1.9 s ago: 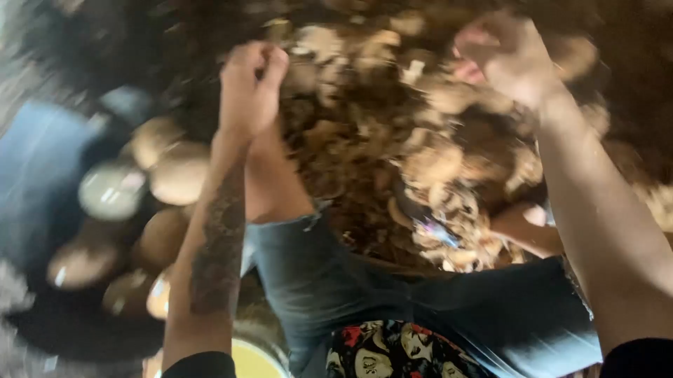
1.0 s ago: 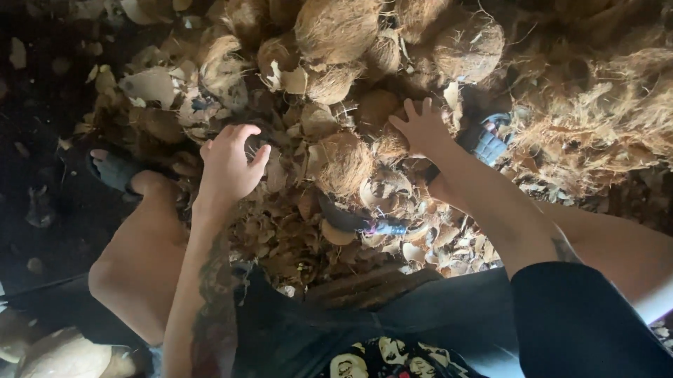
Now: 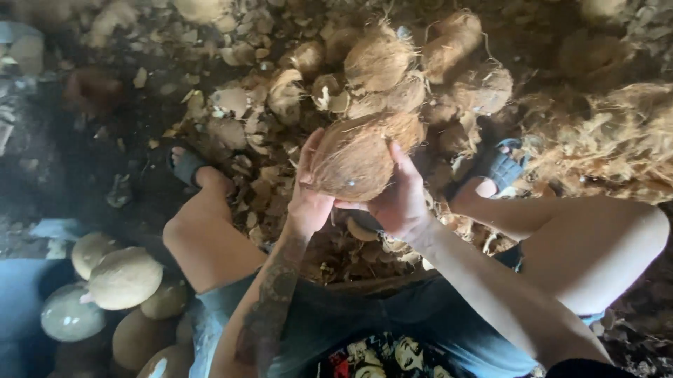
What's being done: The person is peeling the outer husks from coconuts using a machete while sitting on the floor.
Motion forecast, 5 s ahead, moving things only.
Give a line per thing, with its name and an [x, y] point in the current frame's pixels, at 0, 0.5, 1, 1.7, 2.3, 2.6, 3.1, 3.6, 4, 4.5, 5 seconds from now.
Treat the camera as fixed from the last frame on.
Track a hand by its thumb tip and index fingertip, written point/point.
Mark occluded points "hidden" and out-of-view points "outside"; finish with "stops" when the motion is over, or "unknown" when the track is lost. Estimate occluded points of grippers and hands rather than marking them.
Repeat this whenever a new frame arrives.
brown fibrous coconut: [352, 160] [321, 172] [342, 177] [360, 196] [347, 195] [359, 211] [369, 202] [354, 211] [359, 218] [357, 215] [356, 200]
tuft of coconut husk fiber: hidden hidden hidden hidden [374, 151] [385, 151] [491, 129] hidden hidden hidden hidden
left hand: [313, 201]/[323, 131] [276, 161]/[297, 148] [331, 151]/[329, 148] [343, 172]/[363, 174] [342, 168]/[359, 155] [362, 216]/[379, 174] [347, 202]/[378, 165] [351, 212]/[370, 175] [363, 227]/[374, 186] [360, 225]/[372, 181] [362, 168]/[364, 165]
right hand: [395, 139]/[361, 140] [368, 160]/[379, 148] [370, 172]/[370, 182] [321, 176]/[346, 192] [405, 92]/[400, 136] [406, 103]/[405, 137] [613, 83]/[595, 75] [520, 111]/[512, 110] [403, 163]/[406, 163] [383, 186]/[387, 190] [390, 174]/[387, 177]

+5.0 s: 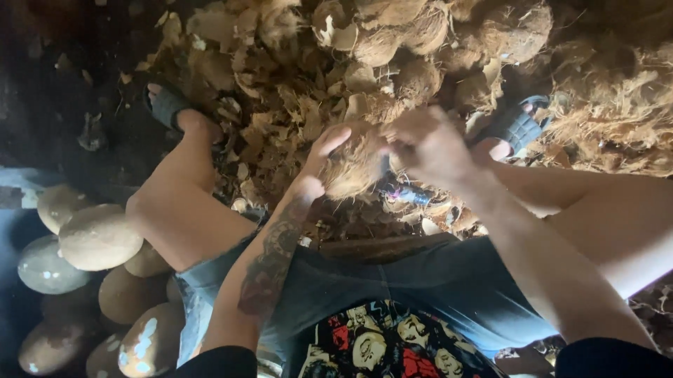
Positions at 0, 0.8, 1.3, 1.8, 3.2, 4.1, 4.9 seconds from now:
brown fibrous coconut: [352, 163] [352, 143] [351, 156] [349, 173] [350, 153] [373, 171] [372, 165]
left hand: [359, 125]/[361, 119] [339, 117]/[352, 125] [341, 145]/[346, 152] [340, 131]/[358, 147] [328, 150]/[349, 136] [376, 200]/[380, 135] [378, 193]/[372, 131]
right hand: [393, 133]/[390, 137] [320, 157]/[325, 163] [306, 169]/[331, 170] [322, 131]/[334, 165] unknown

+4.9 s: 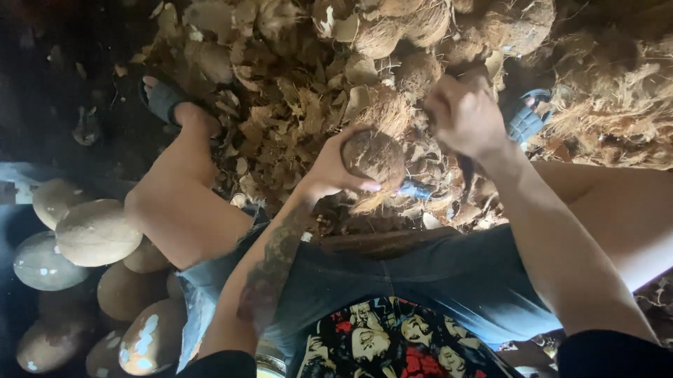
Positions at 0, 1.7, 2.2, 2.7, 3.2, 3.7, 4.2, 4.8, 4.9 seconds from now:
brown fibrous coconut: [373, 163] [375, 167] [359, 133] [355, 115] [356, 117] [353, 126] [357, 142] [350, 132] [345, 133]
left hand: [379, 190]/[374, 128] [375, 197]/[376, 131] [357, 131]/[367, 109] [363, 100]/[378, 91] [334, 100]/[352, 97] [336, 107]/[334, 100] [352, 117]/[344, 114] [317, 117]/[347, 103] [314, 117]/[343, 105]
right hand: [422, 114]/[429, 110] [424, 125]/[427, 132] [658, 14]/[664, 8] outside outside [482, 107]/[479, 89] [365, 147]/[370, 126] [569, 48]/[565, 35] [532, 88]/[507, 71]

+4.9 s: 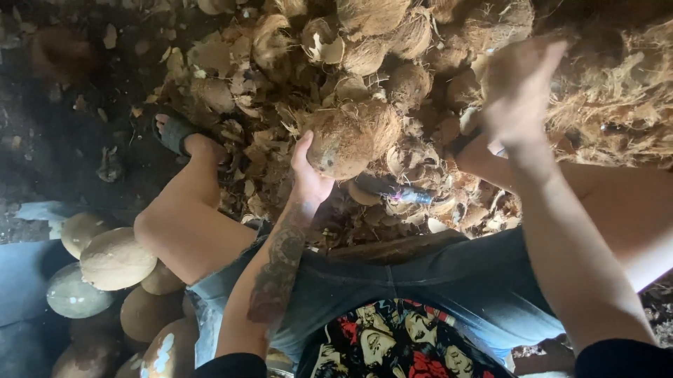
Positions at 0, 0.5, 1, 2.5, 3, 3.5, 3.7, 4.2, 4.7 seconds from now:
brown fibrous coconut: [339, 145] [346, 148] [345, 138] [351, 143] [362, 140] [331, 141] [330, 141] [320, 139] [351, 159]
curved machete with blue handle: [376, 187] [376, 187] [376, 187] [376, 187] [376, 187] [373, 189] [378, 192] [385, 160] [407, 146]
left hand: [309, 133]/[335, 120] [318, 135]/[336, 122] [317, 127]/[335, 118] [323, 129]/[329, 125] [348, 115]/[349, 116] [306, 127]/[318, 119] [331, 153]/[318, 125] [288, 126]/[308, 112] [339, 140]/[342, 118]
right hand: [505, 83]/[478, 71] [378, 134]/[372, 136] [386, 147]/[372, 156] [420, 100]/[413, 108] [372, 128]/[381, 102] [395, 199]/[397, 179] [399, 213]/[393, 187] [391, 185]/[399, 188] [386, 161]/[383, 161]

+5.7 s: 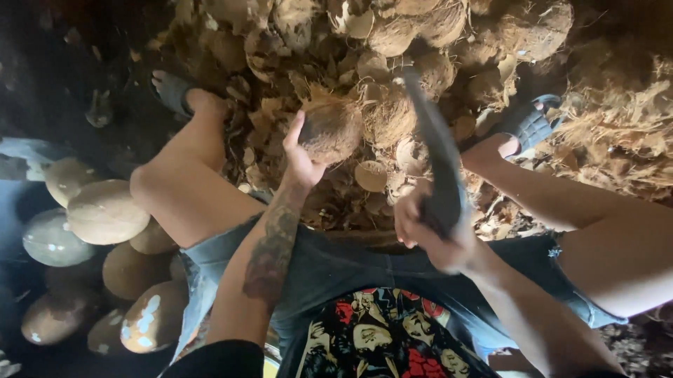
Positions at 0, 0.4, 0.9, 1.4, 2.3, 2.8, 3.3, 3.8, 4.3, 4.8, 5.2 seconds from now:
brown fibrous coconut: [329, 130] [329, 134] [332, 129] [333, 136] [340, 135] [340, 125] [340, 127] [334, 127] [341, 136] [334, 136] [330, 147]
curved machete with blue handle: [439, 158] [371, 168] [435, 144] [403, 162] [383, 161] [397, 170] [456, 157] [401, 159] [388, 161] [385, 172] [399, 146]
left hand: [313, 123]/[314, 106] [314, 104]/[318, 96] [307, 112]/[324, 99] [325, 115]/[333, 103] [317, 108]/[336, 104] [326, 109]/[337, 86] [308, 106]/[336, 92] [302, 109]/[326, 98] [320, 113]/[340, 99] [304, 118]/[330, 104] [295, 119]/[330, 109]
right hand: [417, 227]/[414, 221] [383, 208]/[383, 211] [412, 219]/[394, 196] [402, 205]/[394, 212] [388, 189]/[385, 194] [401, 233]/[394, 229] [420, 236]/[424, 227] [406, 195]/[399, 189] [400, 198]/[397, 195] [402, 194]/[395, 204] [399, 178]/[397, 172]

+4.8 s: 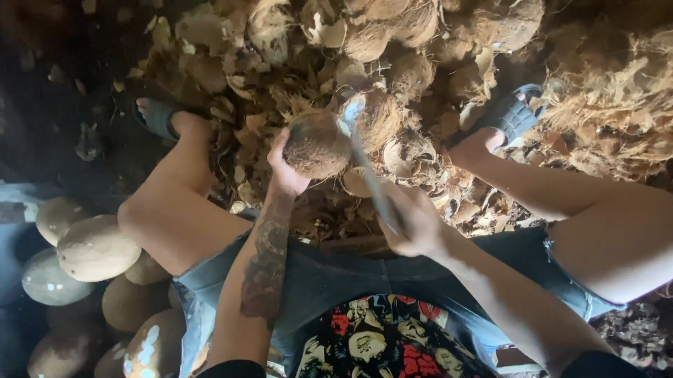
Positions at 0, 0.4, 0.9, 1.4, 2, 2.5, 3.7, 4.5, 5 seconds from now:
curved machete with blue handle: [369, 176] [385, 146] [384, 144] [470, 193] [390, 209] [447, 208] [363, 167] [372, 151] [405, 154]
left hand: [286, 129]/[311, 112] [277, 130]/[312, 116] [275, 125]/[309, 110] [290, 119]/[304, 113] [304, 124]/[311, 123] [310, 113]/[303, 115] [300, 122]/[316, 115] [297, 126]/[317, 121] [289, 125]/[311, 119]
right hand: [389, 197]/[383, 208] [387, 178]/[386, 172] [386, 176]/[378, 175] [404, 241]/[400, 217] [371, 217]/[365, 206] [406, 216]/[389, 218] [387, 212]/[381, 215] [380, 192]/[375, 181] [398, 186]/[417, 162]

